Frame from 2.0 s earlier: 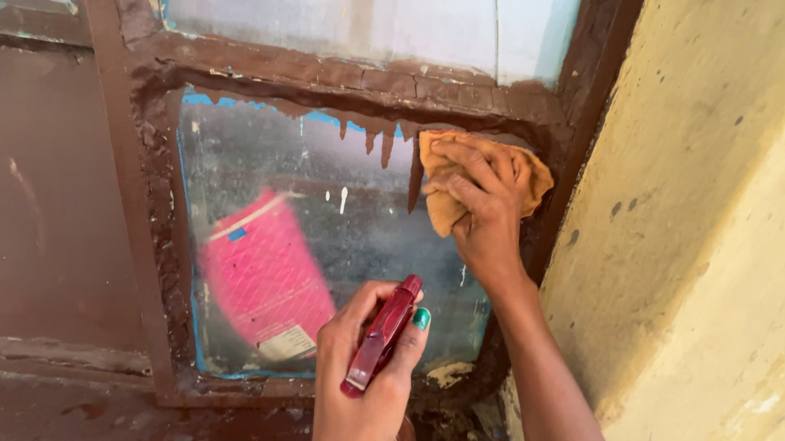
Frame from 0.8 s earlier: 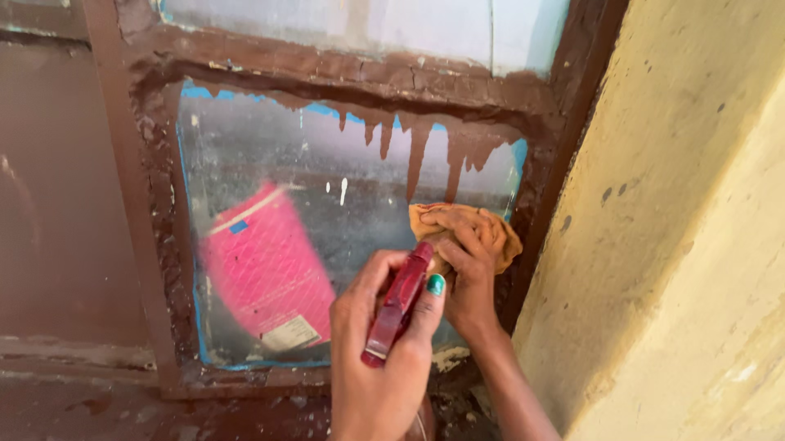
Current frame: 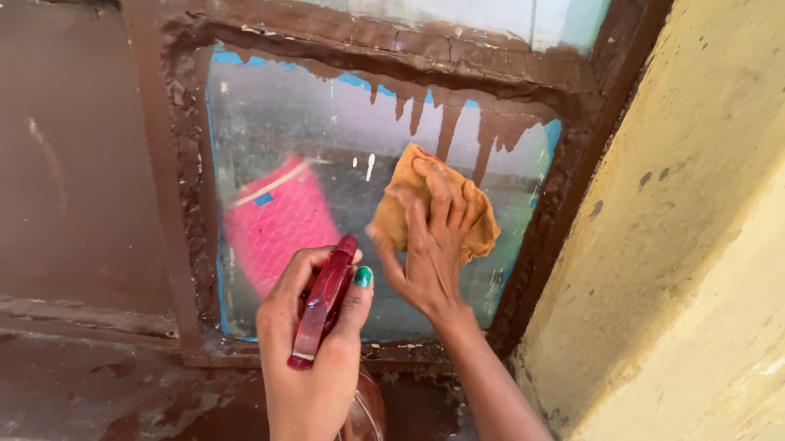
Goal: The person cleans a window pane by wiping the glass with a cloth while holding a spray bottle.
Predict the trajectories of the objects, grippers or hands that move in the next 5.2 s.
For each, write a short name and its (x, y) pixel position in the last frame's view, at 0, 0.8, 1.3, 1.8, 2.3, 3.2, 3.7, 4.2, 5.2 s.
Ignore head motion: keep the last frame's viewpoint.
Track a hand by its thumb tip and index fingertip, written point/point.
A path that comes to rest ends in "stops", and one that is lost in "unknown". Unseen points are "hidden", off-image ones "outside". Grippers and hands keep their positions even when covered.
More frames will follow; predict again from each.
orange cloth: (434, 208) (392, 135) (351, 123) (283, 113) (222, 115) (161, 113) (130, 75) (136, 141) (194, 123)
spray bottle with dark red trigger head: (324, 304) (256, 319) (208, 319) (142, 334) (76, 342) outside outside outside outside
left hand: (365, 279)/(353, 266) (299, 293)/(287, 283) (254, 293)/(242, 281) (191, 311)/(179, 291) (129, 308)/(119, 293) (32, 298)/(23, 273) (36, 305)/(18, 285) (44, 312)/(34, 291) (44, 230)/(30, 218)
right hand: (367, 237)/(389, 197) (358, 165)/(335, 130) (317, 149)/(300, 119) (250, 147)/(228, 115) (183, 154)/(162, 126) (111, 148)/(77, 112) (82, 101)/(46, 50) (111, 171)/(61, 136) (156, 189)/(125, 154)

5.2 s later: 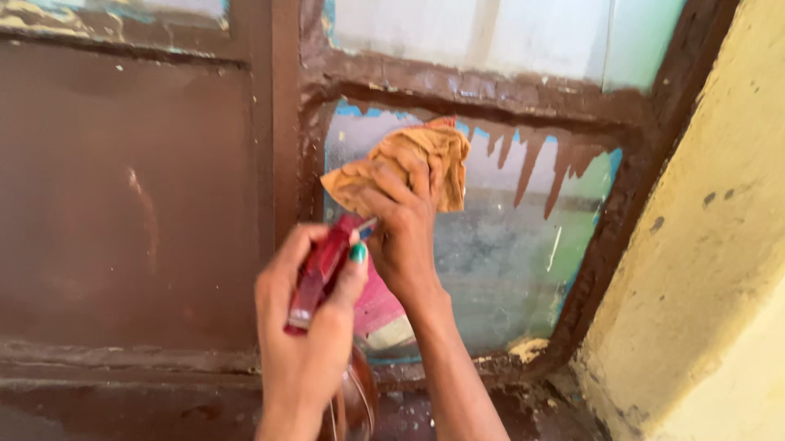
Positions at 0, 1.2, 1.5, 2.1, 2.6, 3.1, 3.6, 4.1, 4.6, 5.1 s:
orange cloth: (402, 169) (408, 155) (428, 196) (436, 190) (400, 209) (378, 215) (390, 223) (439, 199) (472, 207) (501, 209)
spray bottle with dark red trigger head: (321, 277) (326, 250) (345, 251) (362, 255) (323, 275) (277, 285) (283, 296) (333, 288) (407, 276) (463, 267)
left hand: (358, 261)/(344, 253) (363, 233)/(357, 216) (381, 236)/(370, 226) (392, 238)/(381, 227) (356, 248)/(345, 241) (312, 258)/(301, 244) (320, 270)/(309, 262) (367, 263)/(356, 256) (440, 251)/(431, 239) (488, 247)/(475, 241)
right hand: (366, 225)/(347, 198) (386, 201)/(363, 167) (401, 239)/(374, 211) (417, 218)/(391, 184) (370, 228)/(351, 201) (362, 245)/(329, 211) (379, 260)/(351, 233) (429, 231)/(409, 200) (458, 242)/(447, 211) (496, 240)/(470, 211)

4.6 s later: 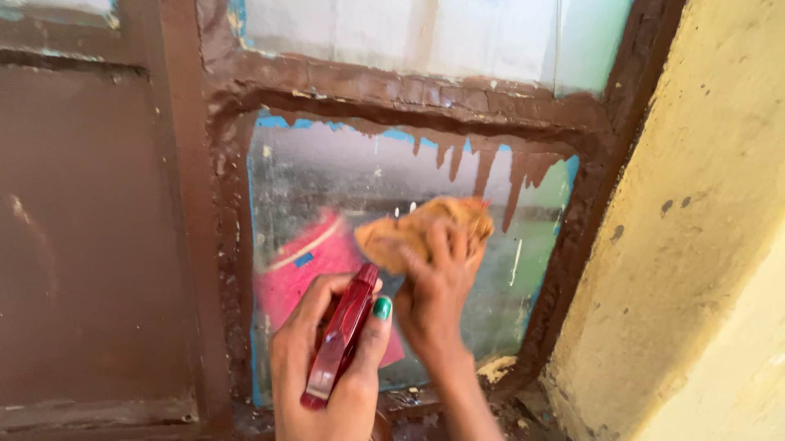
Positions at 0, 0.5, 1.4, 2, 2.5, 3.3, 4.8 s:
orange cloth: (429, 233) (465, 232) (513, 184) (535, 186) (545, 163) (500, 247) (508, 293)
spray bottle with dark red trigger head: (340, 337) (415, 315) (439, 302) (477, 275) (496, 277) (486, 290) (490, 318)
left hand: (382, 301)/(372, 285) (445, 288)/(431, 279) (468, 273)/(456, 270) (506, 249)/(493, 247) (526, 255)/(513, 253) (517, 265)/(505, 258) (523, 295)/(508, 289)
right hand: (415, 274)/(400, 239) (460, 268)/(429, 236) (505, 216)/(480, 184) (522, 217)/(500, 187) (536, 198)/(525, 163) (471, 265)/(461, 248) (476, 309)/(464, 282)

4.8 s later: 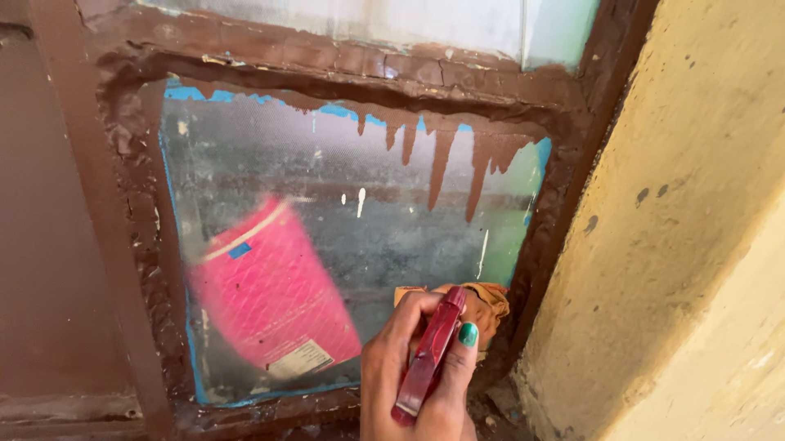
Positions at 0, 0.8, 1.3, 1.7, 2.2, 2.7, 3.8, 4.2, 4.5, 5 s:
orange cloth: (472, 309) (444, 240) (395, 246) (333, 256) (253, 277) (227, 298) (354, 276) (382, 292) (423, 312) (471, 301)
spray bottle with dark red trigger head: (429, 355) (359, 363) (298, 388) (174, 414) outside outside outside (266, 440) (332, 397) (397, 362)
left hand: (472, 327)/(458, 315) (397, 328)/(379, 317) (338, 345)/(318, 321) (232, 363)/(215, 352) (128, 414)/(109, 392) outside/(57, 418) outside/(226, 411) (316, 406)/(307, 376) (373, 367)/(358, 333) (433, 338)/(420, 320)
right hand: (434, 327)/(420, 294) (418, 274)/(409, 244) (367, 277)/(346, 239) (301, 294)/(275, 243) (205, 310)/(193, 264) (202, 318)/(172, 280) (331, 314)/(307, 281) (365, 319)/(330, 289) (372, 341)/(365, 320) (427, 320)/(427, 310)

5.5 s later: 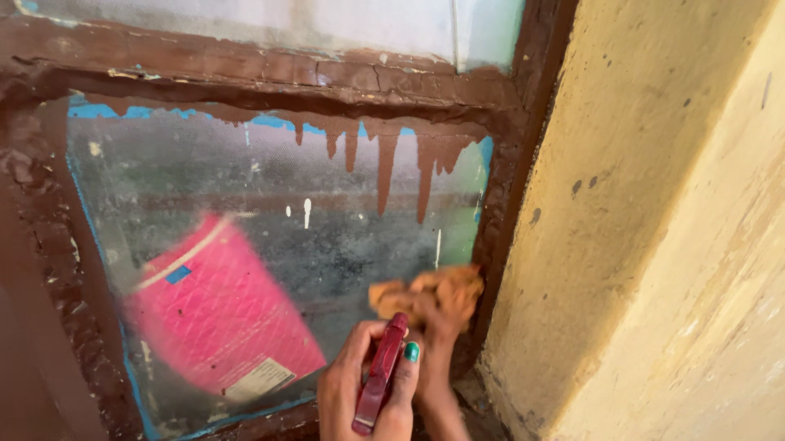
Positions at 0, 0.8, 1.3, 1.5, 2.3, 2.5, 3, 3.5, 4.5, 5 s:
orange cloth: (429, 296) (413, 298) (416, 310) (424, 306) (307, 358) (292, 332) (187, 354) (140, 370) (313, 354) (389, 349)
spray bottle with dark red trigger head: (380, 374) (388, 371) (349, 386) (341, 393) outside outside outside outside outside outside
left hand: (411, 347)/(398, 327) (411, 351)/(401, 329) (380, 356)/(367, 340) (370, 365)/(357, 343) outside/(203, 425) outside outside outside outside outside
right hand: (401, 316)/(394, 300) (389, 313)/(382, 303) (397, 328)/(391, 320) (409, 332)/(386, 305) (283, 373)/(273, 358) (263, 361)/(241, 331) (148, 398)/(140, 369) (98, 426)/(64, 383) (297, 405)/(249, 382) (378, 403)/(341, 365)

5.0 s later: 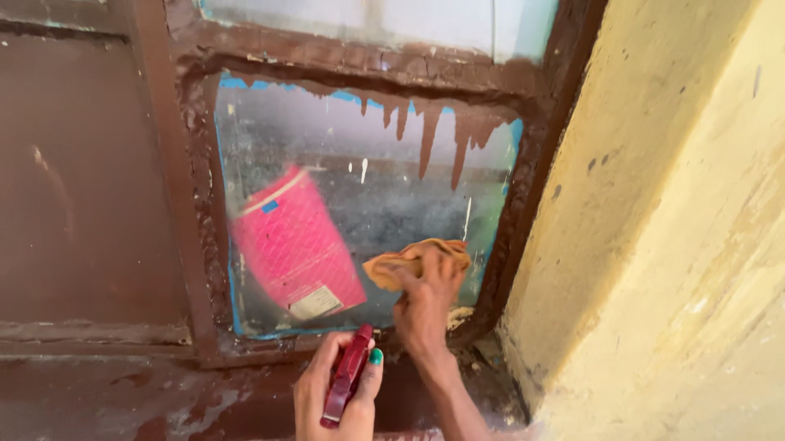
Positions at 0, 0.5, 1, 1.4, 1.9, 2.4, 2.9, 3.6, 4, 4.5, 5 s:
orange cloth: (417, 263) (455, 251) (447, 254) (442, 238) (449, 202) (446, 180) (474, 176) (469, 124) (434, 149) (408, 127) (367, 130)
spray bottle with dark red trigger head: (348, 376) (387, 347) (406, 307) (405, 283) (381, 272) (380, 241) (409, 191) (387, 203) (357, 199) (323, 194) (273, 194)
left hand: (375, 356)/(361, 343) (418, 324)/(401, 310) (431, 290)/(423, 283) (434, 270)/(427, 260) (413, 253)/(408, 246) (409, 224)/(400, 219) (434, 183)/(425, 177) (415, 196)/(403, 194) (384, 190)/(374, 189) (349, 185)/(337, 179) (302, 183)/(293, 177)
right hand: (405, 299)/(383, 267) (446, 279)/(420, 254) (429, 275)/(425, 256) (432, 246)/(429, 237) (447, 220)/(422, 194) (425, 197)/(416, 177) (439, 179)/(440, 168) (449, 148)/(430, 119) (410, 153)/(409, 138) (381, 131)/(386, 105) (338, 135)/(339, 112)

